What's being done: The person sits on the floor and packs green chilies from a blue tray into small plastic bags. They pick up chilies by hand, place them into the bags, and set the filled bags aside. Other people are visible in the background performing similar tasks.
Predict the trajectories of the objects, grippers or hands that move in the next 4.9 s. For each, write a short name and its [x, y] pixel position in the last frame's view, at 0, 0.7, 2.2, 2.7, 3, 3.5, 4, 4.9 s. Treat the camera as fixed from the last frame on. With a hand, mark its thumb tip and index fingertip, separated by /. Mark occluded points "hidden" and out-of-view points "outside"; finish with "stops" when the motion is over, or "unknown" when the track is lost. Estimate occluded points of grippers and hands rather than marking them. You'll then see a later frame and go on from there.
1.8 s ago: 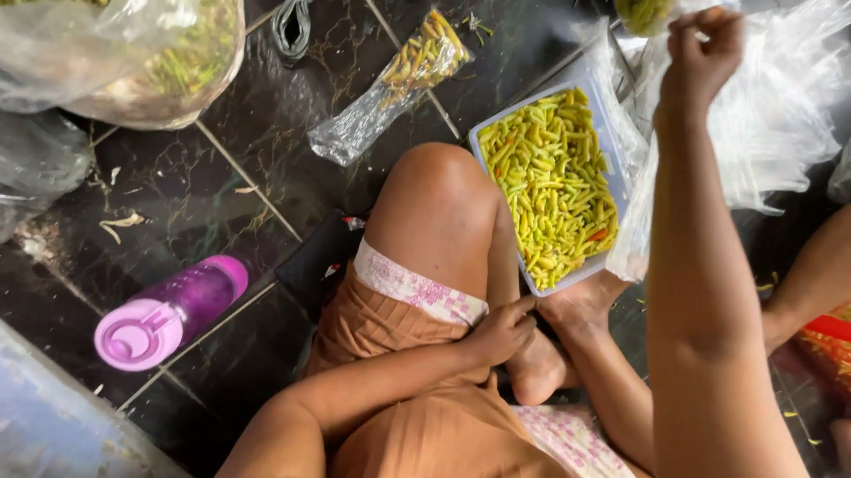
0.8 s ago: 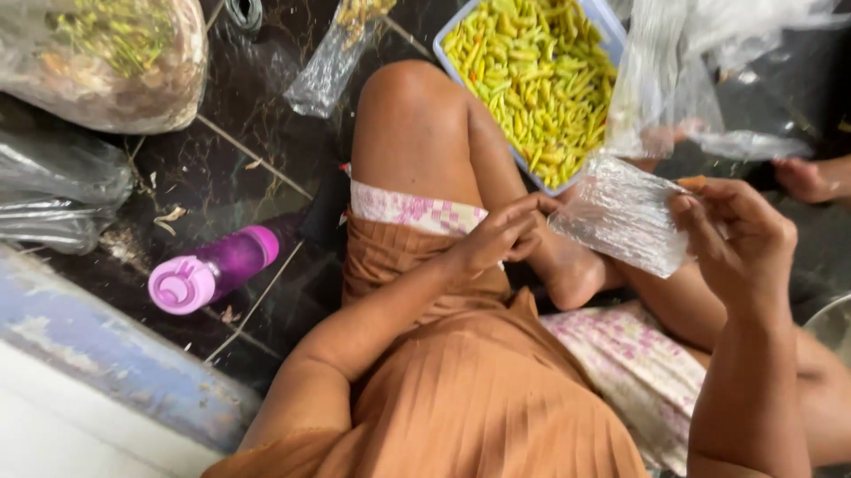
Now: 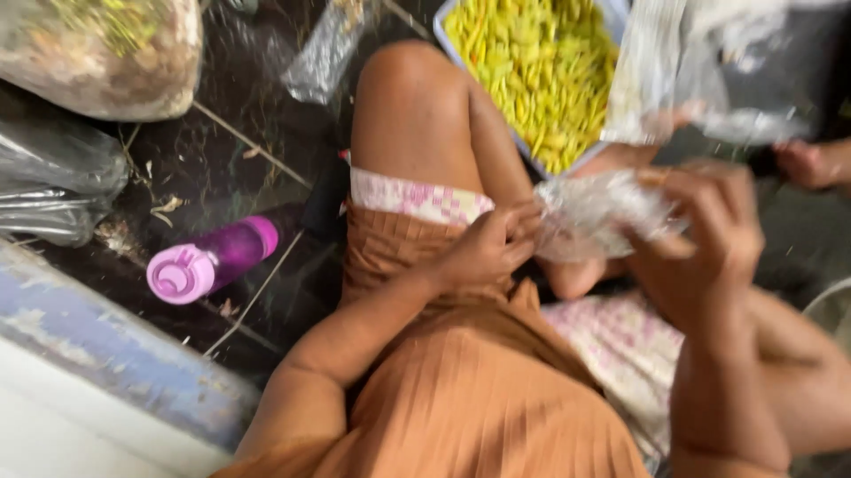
small clear plastic bag: [598, 215] [536, 238] [456, 61] [493, 52] [519, 46] [526, 45] [522, 78] [549, 86]
left hand: [538, 241]/[544, 207] [516, 249]/[522, 257] [456, 134]/[457, 154] [494, 116]/[479, 156] [519, 105]/[513, 143] [516, 104]/[521, 117] [534, 116]/[530, 135] [553, 141]/[540, 142]
right hand: [615, 207]/[649, 182] [550, 264]/[550, 264] [508, 39]/[515, 5] [553, 117]/[552, 73] [587, 78]/[600, 46] [559, 96]/[572, 100] [557, 102]/[557, 81] [565, 116]/[582, 102]

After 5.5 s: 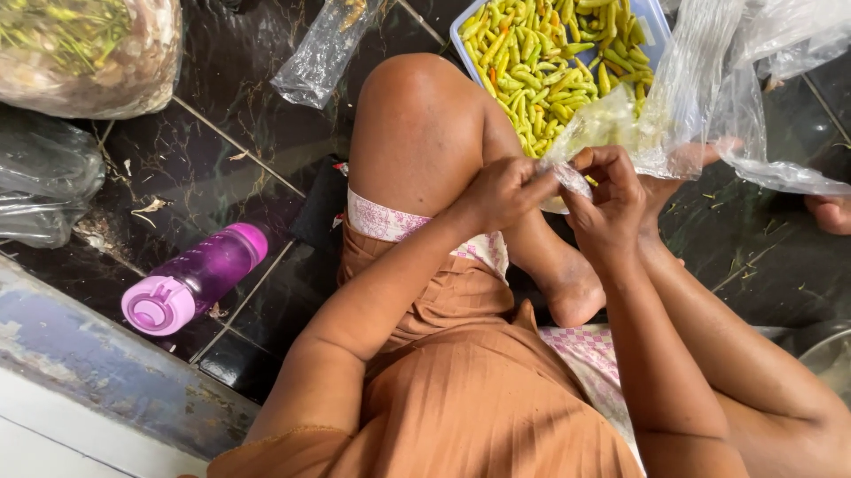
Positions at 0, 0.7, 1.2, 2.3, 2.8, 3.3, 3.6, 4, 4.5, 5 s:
small clear plastic bag: [589, 139] [587, 132] [544, 122] [538, 93] [536, 97] [527, 94] [525, 92] [532, 79] [530, 76] [545, 89]
handful of green chilies: hidden hidden hidden [634, 105] [633, 127] [608, 123] [608, 129] [600, 128] [604, 128] [611, 140]
left hand: [559, 176]/[535, 202] [553, 176]/[531, 188] [550, 175]/[523, 185] [549, 145]/[562, 156] [559, 144]/[573, 164] [564, 145]/[541, 168] [564, 145]/[539, 168] [567, 148]/[549, 164] [578, 150]/[560, 162] [580, 158]/[565, 171]
right hand: [562, 170]/[583, 165] [588, 196]/[613, 142] [574, 197]/[573, 195] [615, 104]/[623, 89] [615, 141]/[613, 121] [610, 150]/[592, 102] [600, 161]/[599, 128] [601, 153]/[601, 131] [601, 147]/[614, 90] [617, 153]/[622, 130]

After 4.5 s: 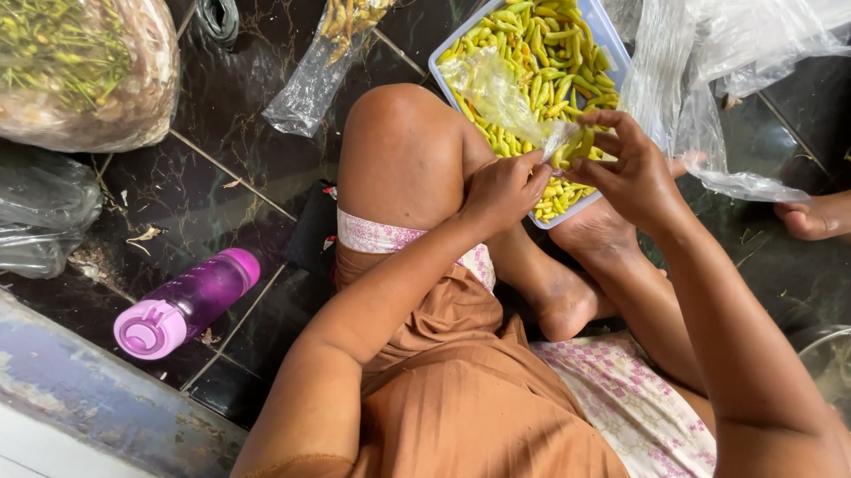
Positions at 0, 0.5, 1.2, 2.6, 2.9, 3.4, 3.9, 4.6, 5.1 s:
small clear plastic bag: [505, 101] [520, 113] [518, 135] [496, 135] [508, 137] [508, 130] [513, 128] [500, 125] [508, 124]
handful of green chilies: [576, 146] [583, 157] [577, 163] hidden hidden hidden hidden hidden hidden
handful of green chilies: hidden hidden hidden hidden hidden hidden [607, 129] [565, 159] [565, 152]
left hand: [553, 166]/[538, 179] [556, 174]/[544, 188] [539, 172]/[525, 192] [535, 165]/[524, 190] [527, 158]/[526, 175] [511, 155]/[524, 172] [512, 152]/[527, 167] [521, 153]/[519, 179] [529, 149]/[510, 178]
right hand: [575, 163]/[583, 111] [589, 168]/[593, 147] [600, 166]/[611, 163] [553, 164]/[557, 158] [578, 167]/[583, 104] [538, 161]/[543, 141] [584, 134]/[592, 116] [546, 162]/[547, 144] [558, 160]/[558, 142]

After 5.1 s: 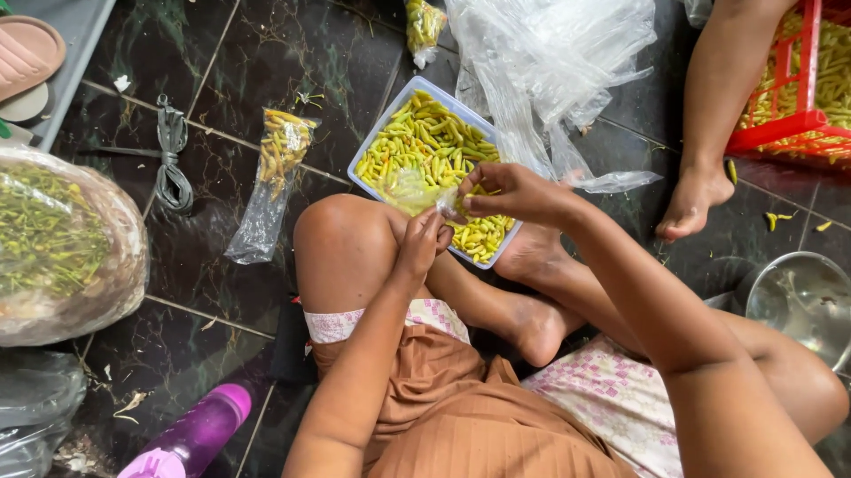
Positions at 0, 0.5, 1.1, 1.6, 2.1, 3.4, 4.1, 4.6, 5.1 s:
small clear plastic bag: [420, 195] [426, 193] [436, 196] [440, 191] [450, 185] [429, 194] [435, 197] [430, 198] [420, 195]
blue tray of green chilies: [436, 166] [436, 166] [436, 166] [454, 181] [460, 166] [439, 165] stops
handful of green chilies: hidden hidden hidden hidden hidden [511, 185] [498, 167] [477, 181] [458, 194]
left hand: [445, 208]/[438, 234] [445, 211]/[455, 228] [448, 216]/[456, 214] [451, 209]/[457, 209] [445, 201]/[449, 181] [428, 206]/[442, 202] [442, 212]/[458, 217] [447, 204]/[463, 211] [450, 207]/[465, 212]
right hand: [460, 206]/[458, 194] [469, 216]/[452, 180] [526, 210]/[492, 176] [490, 247]/[487, 256] [479, 260]/[470, 261] [496, 189]/[494, 172] [484, 167]/[486, 154] [468, 196]/[459, 187] [467, 195]/[455, 187]

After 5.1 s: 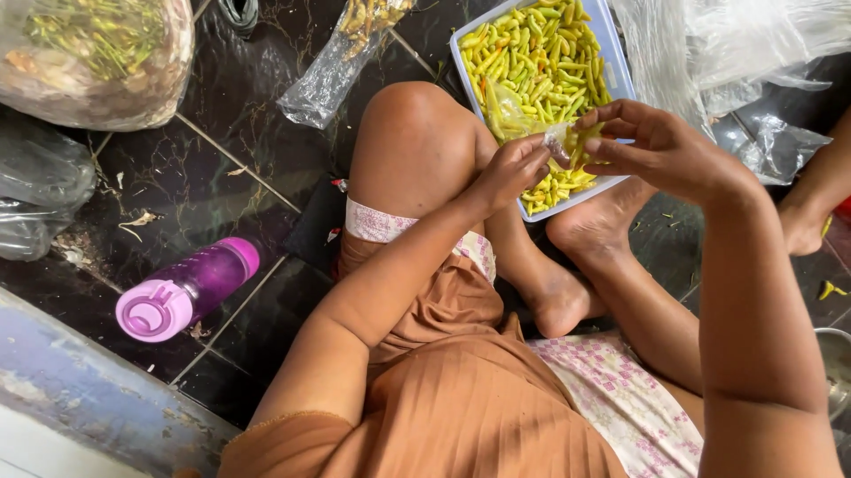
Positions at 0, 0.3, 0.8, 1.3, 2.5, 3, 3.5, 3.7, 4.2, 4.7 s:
small clear plastic bag: [525, 122] [527, 124] [530, 126] [528, 127] [535, 126] [522, 117] [532, 128] [531, 128] [539, 132] [524, 122]
handful of green chilies: hidden hidden hidden hidden [622, 135] [575, 140] hidden hidden hidden hidden
handful of green chilies: hidden hidden hidden hidden hidden hidden hidden hidden [636, 132] [579, 143]
right hand: [596, 145]/[581, 130] [590, 161]/[573, 123] [588, 162]/[583, 140] [573, 160]/[571, 111] [626, 139]/[639, 130] [569, 156]/[565, 138] [561, 104]/[571, 70] [527, 124]/[537, 80] [628, 139]/[634, 125] [566, 152]/[566, 147]

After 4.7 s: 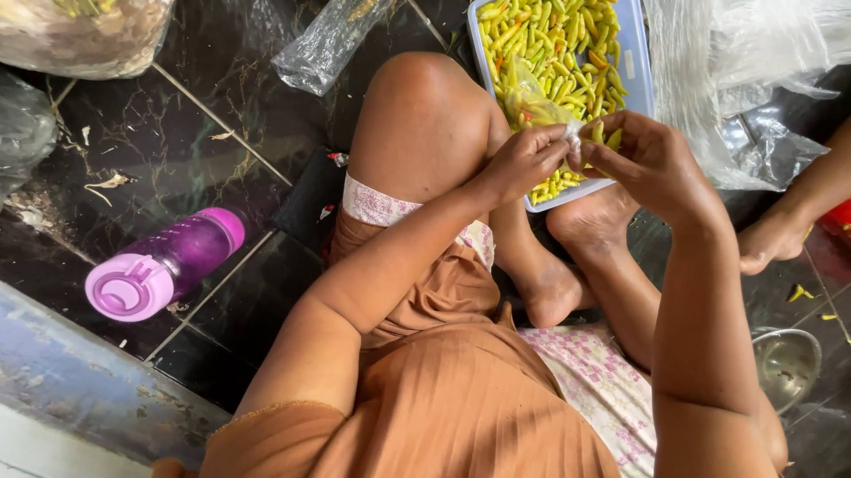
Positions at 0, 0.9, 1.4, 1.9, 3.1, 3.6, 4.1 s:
small clear plastic bag: [543, 112] [549, 111] [551, 112] [563, 123] [603, 193] [606, 319] [584, 336]
left hand: [574, 142]/[574, 166] [571, 142]/[577, 168] [571, 144]/[578, 168] [567, 148]/[573, 164] [595, 218]/[614, 153] [557, 324]/[615, 323] [547, 339]/[549, 342]
right hand: [586, 149]/[586, 143] [595, 175]/[599, 142] [595, 150]/[608, 109] [632, 133]/[629, 117] [635, 203]/[637, 185] [664, 298]/[679, 290] [658, 324]/[679, 313]

